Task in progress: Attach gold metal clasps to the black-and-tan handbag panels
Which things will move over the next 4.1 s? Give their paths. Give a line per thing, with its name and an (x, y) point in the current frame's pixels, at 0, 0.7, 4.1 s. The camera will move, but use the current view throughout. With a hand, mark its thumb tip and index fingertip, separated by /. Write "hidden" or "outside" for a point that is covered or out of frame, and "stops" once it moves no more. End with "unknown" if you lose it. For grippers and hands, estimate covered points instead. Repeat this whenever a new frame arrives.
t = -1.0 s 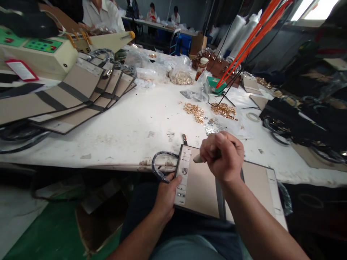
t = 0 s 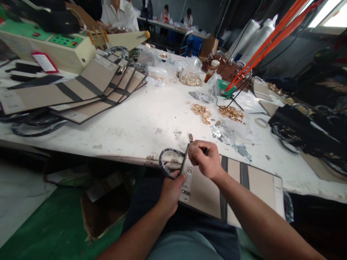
black-and-tan handbag panel: (232, 186) (236, 189) (221, 181)
small black-handled hand tool: (201, 152) (212, 159) hidden
left hand: (189, 174)/(188, 173) (190, 175)/(187, 172) (187, 157)/(188, 146)
right hand: (186, 145)/(194, 161) (202, 152)/(206, 166) (197, 149)/(200, 148)

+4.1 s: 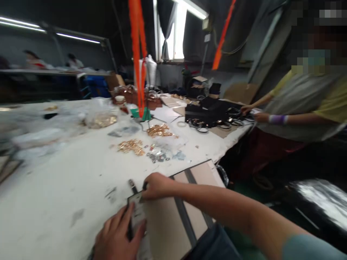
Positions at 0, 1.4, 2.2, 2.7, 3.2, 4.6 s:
black-and-tan handbag panel: (182, 209) (186, 218) (189, 213) (189, 213) (183, 212) (179, 212)
small black-handled hand tool: hidden (155, 203) (161, 199) (149, 186) (141, 190) (120, 197)
left hand: (136, 222)/(133, 205) (131, 221)/(128, 205) (137, 207)/(129, 215) (135, 208)/(129, 214) (135, 210)/(128, 214) (132, 207)/(127, 218)
right hand: (142, 201)/(144, 197) (142, 209)/(141, 207) (141, 195)/(143, 196) (145, 171)/(151, 184) (139, 176)/(146, 187) (109, 198)/(124, 206)

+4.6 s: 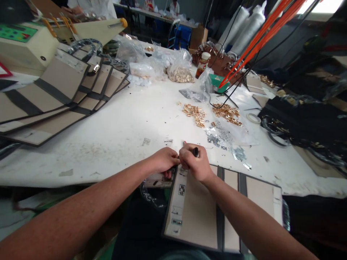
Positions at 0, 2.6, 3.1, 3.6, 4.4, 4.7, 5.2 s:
black-and-tan handbag panel: (229, 207) hidden hidden hidden (306, 168) stops
black-and-tan handbag panel: (34, 97) outside (3, 169) outside (165, 196) (205, 183) (196, 191)
left hand: (183, 162)/(178, 168) (50, 83)/(42, 75) (84, 177)/(102, 153) (94, 208)/(117, 181) (195, 155)/(186, 154) (208, 156)/(197, 165) (206, 159)/(201, 150)

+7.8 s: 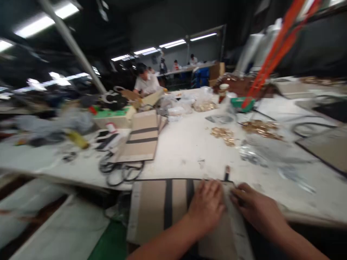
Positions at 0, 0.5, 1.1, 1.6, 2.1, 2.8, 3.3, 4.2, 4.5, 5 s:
black-and-tan handbag panel: (180, 215) (183, 203) (187, 194) (187, 186) (185, 184) (182, 203) stops
small black-handled hand tool: hidden hidden hidden (326, 182) (319, 175) (261, 182) (231, 179) (233, 179) (238, 178) (239, 181)
oblong metal clasp plate: hidden hidden hidden hidden hidden (245, 185) hidden hidden (229, 185) (230, 185)
left hand: (228, 209)/(225, 189) (223, 197)/(225, 184) (226, 194)/(228, 184) (224, 193)/(226, 181) (224, 193)/(226, 182) (224, 197)/(226, 183) (224, 197)/(224, 182) (225, 187)/(226, 183) (225, 184)/(227, 184) (225, 183)/(227, 183)
right hand: (235, 199)/(230, 198) (237, 194)/(233, 189) (239, 198)/(234, 192) (316, 182)/(314, 181) (313, 181)/(311, 181) (251, 186)/(245, 185) (231, 184)/(225, 184) (229, 183)/(228, 183) (235, 187)/(229, 184) (233, 187)/(229, 183)

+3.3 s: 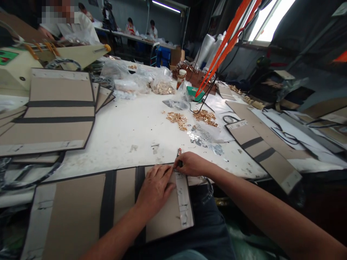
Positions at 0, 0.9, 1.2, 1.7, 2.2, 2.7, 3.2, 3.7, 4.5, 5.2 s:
black-and-tan handbag panel: (124, 206) (123, 203) (123, 204) (124, 204) (125, 203) (126, 189) (124, 196) (125, 208) stops
small black-handled hand tool: (180, 164) (182, 163) (185, 162) (186, 164) (186, 166) (196, 153) (208, 142) (208, 162) (190, 192) (197, 165)
square metal backing plate: hidden hidden hidden hidden hidden hidden hidden (197, 165) (180, 191) (181, 191)
left hand: (172, 183)/(174, 168) (174, 172)/(175, 168) (174, 170)/(176, 169) (174, 169)/(176, 168) (173, 170)/(176, 168) (173, 173)/(176, 167) stops
right hand: (179, 169)/(174, 170) (177, 168)/(176, 168) (183, 170)/(177, 169) (180, 171)/(178, 167) (181, 169)/(179, 168) (190, 156)/(188, 153) (205, 147)/(205, 146) (198, 167)/(195, 161) (182, 192)/(181, 189) (205, 143)/(205, 157)

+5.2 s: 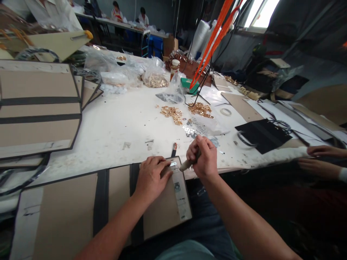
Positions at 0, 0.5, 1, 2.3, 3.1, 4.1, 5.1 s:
black-and-tan handbag panel: (118, 206) (119, 181) hidden (117, 206) (119, 205) stops
small black-handled hand tool: (191, 160) (184, 152) (184, 147) (173, 155) (173, 151) (180, 147) (193, 163)
right hand: (198, 136)/(199, 151) (186, 131)/(187, 145) (174, 134)/(176, 146) (164, 144)/(173, 159) (164, 142)/(173, 157) (168, 139)/(174, 152) (188, 151)/(190, 163)

